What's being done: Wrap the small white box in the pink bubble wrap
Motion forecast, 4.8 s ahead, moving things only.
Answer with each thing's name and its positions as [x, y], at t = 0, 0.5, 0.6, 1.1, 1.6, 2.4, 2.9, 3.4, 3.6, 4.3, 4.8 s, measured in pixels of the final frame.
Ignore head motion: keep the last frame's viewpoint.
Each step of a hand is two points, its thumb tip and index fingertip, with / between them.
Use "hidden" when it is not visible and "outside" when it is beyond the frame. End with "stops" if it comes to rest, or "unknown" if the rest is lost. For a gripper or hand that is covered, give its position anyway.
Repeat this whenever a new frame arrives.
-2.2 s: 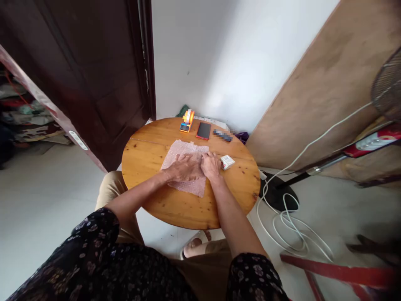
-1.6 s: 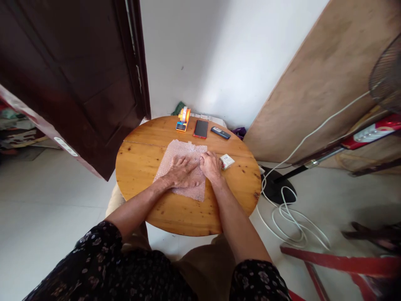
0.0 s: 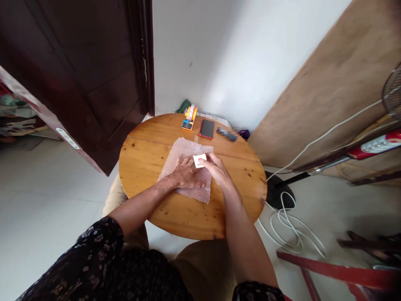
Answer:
small white box: [200, 161] [203, 161] [200, 163] [196, 165] [192, 165] [192, 166] [191, 165] [192, 163] [196, 164] hidden hidden
pink bubble wrap sheet: [187, 170] [188, 166] [189, 165] [189, 167] [189, 167] [189, 168] [189, 170] [194, 160] [195, 159] [193, 159] [192, 157]
left hand: [204, 186]/[204, 166] [198, 178]/[200, 169] [193, 179]/[195, 167] [189, 188]/[185, 159] [190, 188]/[186, 158] [188, 175]/[184, 155] [171, 193]/[176, 187] [179, 165]/[180, 167] [182, 156]/[183, 157] [191, 162]/[194, 155] [192, 161]/[194, 155]
right hand: [198, 159]/[199, 156] [202, 161]/[202, 157] [199, 163]/[199, 156] [195, 170]/[196, 164] [195, 172]/[195, 163] [193, 173]/[193, 164] [195, 172]/[192, 159] [199, 161]/[196, 156] [198, 166]/[199, 159] [203, 164]/[206, 169] [199, 162]/[196, 164]

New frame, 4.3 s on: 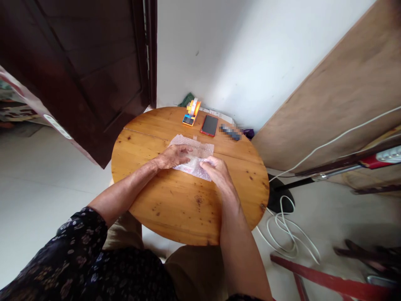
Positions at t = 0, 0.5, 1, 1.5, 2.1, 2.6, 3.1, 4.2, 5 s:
left hand: [189, 160]/[192, 152] [189, 159]/[193, 152] [168, 151]/[174, 147] [170, 157]/[166, 159] [184, 160]/[188, 161] [190, 163]/[192, 162] [191, 165]/[193, 164] [197, 164]/[191, 160] [192, 169]/[197, 162]
right hand: [201, 163]/[204, 168] [196, 160]/[193, 163] [188, 166]/[183, 159] [188, 167]/[181, 161] [192, 167]/[188, 161] [211, 161]/[213, 164] unknown

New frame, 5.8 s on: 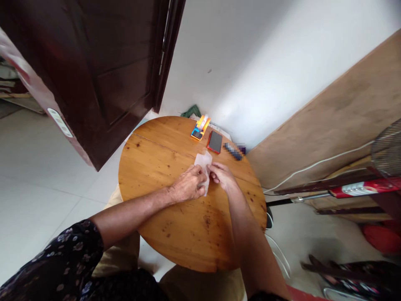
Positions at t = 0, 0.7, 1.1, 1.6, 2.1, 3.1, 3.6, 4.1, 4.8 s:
pink bubble wrap sheet: [202, 171] [204, 168] [204, 172] [198, 185] [198, 184] [193, 185] stops
left hand: [203, 187]/[204, 183] [199, 185]/[205, 179] [200, 184]/[200, 173] [192, 182]/[199, 175] [192, 186]/[199, 179] [199, 171]/[194, 175] [197, 180]/[198, 162] [195, 182]/[199, 161] [194, 178]/[198, 162]
right hand: [203, 165]/[208, 166] [208, 161]/[207, 159] [210, 167]/[212, 167] [204, 192]/[199, 188] [203, 192]/[198, 186] [197, 180]/[201, 168] [201, 175]/[202, 167] [198, 167]/[201, 161] [201, 173]/[202, 162]

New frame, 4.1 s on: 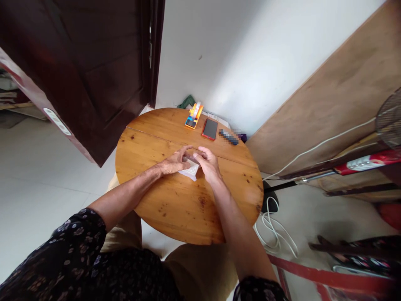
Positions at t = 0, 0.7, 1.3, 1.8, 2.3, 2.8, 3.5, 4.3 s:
left hand: [189, 167]/[194, 148] [189, 164]/[193, 150] [187, 163]/[192, 153] [189, 162]/[192, 154] [190, 162]/[192, 153] [189, 162]/[190, 149] [183, 158]/[187, 147] [192, 171]/[196, 150]
right hand: [193, 154]/[196, 148] [195, 158]/[195, 148] [195, 164]/[187, 161] [203, 159]/[197, 156] [202, 159]/[196, 158] [192, 170]/[192, 151] [195, 164]/[193, 164] [212, 149]/[208, 151]

